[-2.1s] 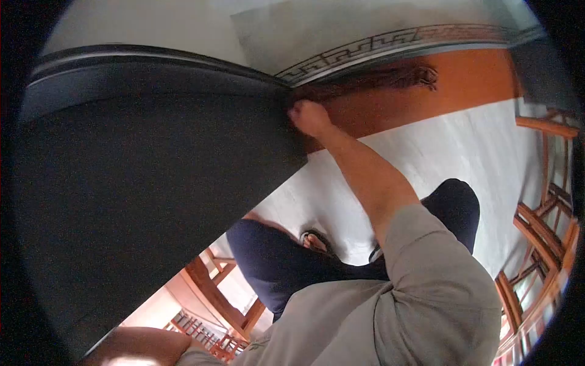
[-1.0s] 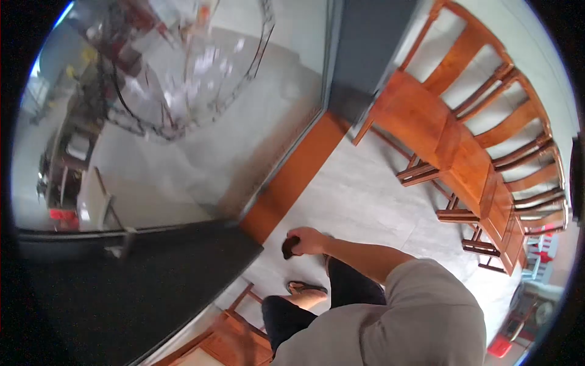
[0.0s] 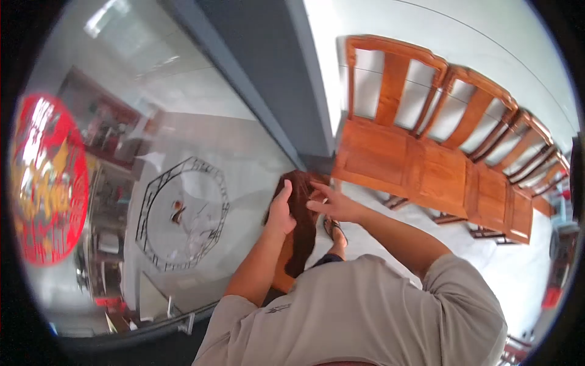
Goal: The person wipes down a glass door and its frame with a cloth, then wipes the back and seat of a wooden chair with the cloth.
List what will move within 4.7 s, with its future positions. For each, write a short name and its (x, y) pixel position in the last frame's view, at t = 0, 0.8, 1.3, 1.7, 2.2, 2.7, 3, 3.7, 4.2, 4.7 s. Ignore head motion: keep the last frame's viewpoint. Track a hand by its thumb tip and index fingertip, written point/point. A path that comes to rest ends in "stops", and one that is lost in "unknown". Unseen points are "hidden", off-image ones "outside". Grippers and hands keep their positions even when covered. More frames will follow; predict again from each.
brown cloth: (300, 215) (424, 142) (500, 177) (517, 234) (531, 284) (547, 275) hidden hidden (570, 169) (573, 180)
left hand: (288, 183)/(302, 180) (425, 138)/(423, 124) (488, 168)/(488, 174) (530, 220)/(526, 225) (541, 258)/(537, 261) (560, 246)/(556, 242) unknown
right hand: (309, 206)/(311, 180) (433, 135)/(426, 139) (517, 179)/(512, 171) (523, 248)/(526, 253) (529, 308)/(527, 305) (543, 296)/(539, 298) unknown

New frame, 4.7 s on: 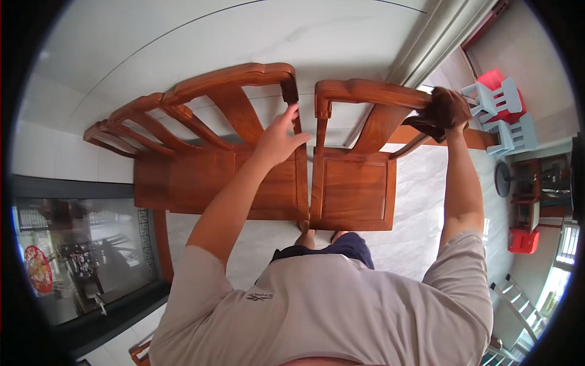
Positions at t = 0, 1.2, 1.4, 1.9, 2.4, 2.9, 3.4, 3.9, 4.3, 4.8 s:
brown cloth: (444, 110) (387, 99) (408, 103) (339, 97) (375, 94) (360, 95) (372, 93) (403, 101) (368, 91) (401, 99)
left hand: (310, 135)/(297, 107) (347, 108)/(333, 91) (345, 109)/(331, 92) (342, 109)/(339, 102) (344, 108)/(332, 96) (341, 108)/(337, 96) (347, 108)/(332, 91) (340, 109)/(331, 94) (343, 112)/(334, 95) (339, 110)/(329, 100)
right hand: (430, 105)/(437, 97) (396, 107)/(406, 86) (406, 111)/(416, 88) (344, 98)/(348, 79) (373, 100)/(386, 81) (364, 99)/(375, 83) (366, 96)/(385, 83) (408, 108)/(419, 93) (358, 94)/(377, 85) (405, 107)/(418, 95)

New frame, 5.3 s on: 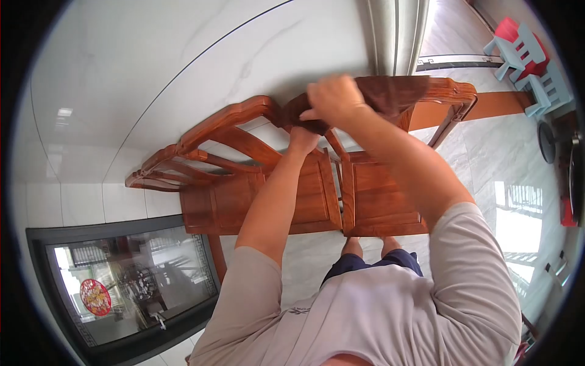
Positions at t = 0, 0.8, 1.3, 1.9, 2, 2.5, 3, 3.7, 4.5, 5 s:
brown cloth: (366, 96) (438, 97) (384, 94) (325, 109) (375, 98) (358, 98) (334, 104) (323, 108) (339, 102) (359, 96)
reddish wooden chair: (377, 172) (403, 167) (384, 169) (390, 172) (391, 166) (378, 165) (378, 167) (376, 166) (380, 167) (357, 173)
left hand: (330, 123)/(320, 104) (332, 122)/(326, 119) (330, 121)/(319, 106) (327, 122)/(319, 109) (328, 122)/(317, 111) (333, 118)/(318, 105) (334, 130)/(326, 119) (329, 125)/(322, 111) (329, 121)/(315, 105) (330, 119)/(318, 109)
right hand: (304, 118)/(325, 98) (444, 103)/(458, 83) (323, 111)/(343, 88) (327, 116)/(335, 92) (382, 103)/(395, 78) (346, 105)/(365, 78) (334, 110)/(346, 86) (310, 114)/(324, 93) (329, 99)/(344, 84) (362, 101)/(376, 78)

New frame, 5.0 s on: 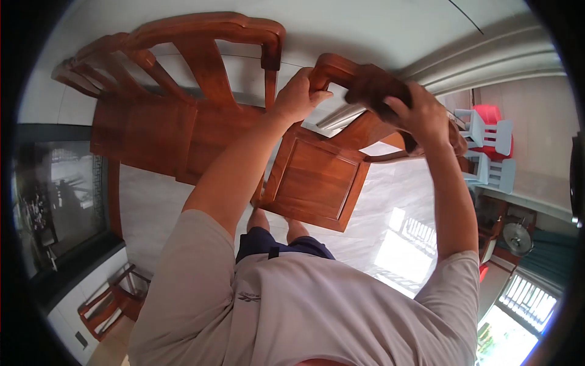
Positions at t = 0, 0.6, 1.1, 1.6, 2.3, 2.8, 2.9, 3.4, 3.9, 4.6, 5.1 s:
brown cloth: (384, 93) (336, 75) (374, 86) (363, 80) (367, 83) (360, 79) (370, 82) (362, 80) (409, 111) (416, 113) (324, 80)
left hand: (332, 93)/(323, 75) (326, 96)/(321, 82) (330, 91)/(322, 76) (318, 91)/(315, 77) (329, 91)/(319, 73) (316, 89)/(313, 77) (319, 96)/(316, 83) (334, 91)/(327, 76) (330, 95)/(319, 75) (330, 94)/(318, 78) (324, 91)/(321, 80)
right hand: (387, 101)/(409, 92) (341, 81)/(358, 58) (372, 94)/(396, 83) (307, 69)/(318, 63) (363, 90)/(386, 78) (300, 77)/(308, 63) (306, 70)/(320, 57) (354, 96)/(378, 79) (408, 116)/(427, 103) (419, 121)/(438, 114) (313, 75)/(333, 56)

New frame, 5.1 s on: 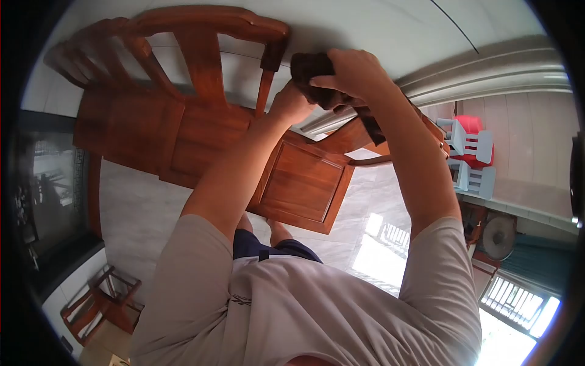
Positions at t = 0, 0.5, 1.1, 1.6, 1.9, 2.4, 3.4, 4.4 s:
brown cloth: (324, 84) (372, 96) (355, 93) (370, 93) (319, 86) (395, 112) (374, 94) (336, 98)
right hand: (316, 78)/(334, 62) (374, 105)/(399, 99) (323, 77)/(347, 67) (366, 103)/(387, 85) (310, 80)/(323, 56) (402, 120)/(420, 113) (367, 102)/(386, 85) (326, 86)/(321, 75)

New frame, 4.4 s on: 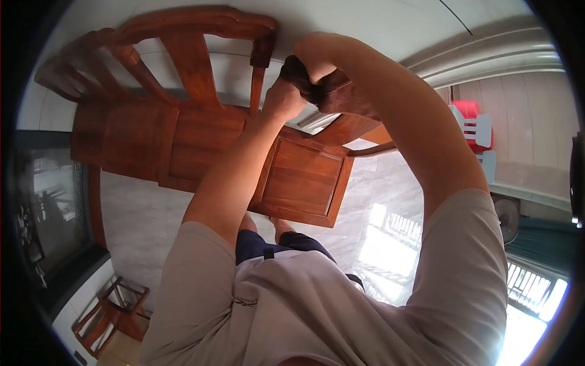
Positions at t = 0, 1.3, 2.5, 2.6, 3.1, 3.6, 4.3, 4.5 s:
brown cloth: (329, 90) (358, 84) (365, 86) (346, 80) (354, 82) (387, 97) (400, 104) (378, 90)
reddish wooden chair: (313, 154) (315, 152) (322, 153) (322, 153) (318, 151) (325, 152) (329, 153) (319, 150)
right hand: (318, 77)/(312, 67) (293, 69)/(308, 52) (294, 71)/(319, 55) (333, 78)/(359, 59) (332, 74)/(365, 67) (369, 94)/(397, 84) (388, 105)/(413, 93) (361, 90)/(388, 77)

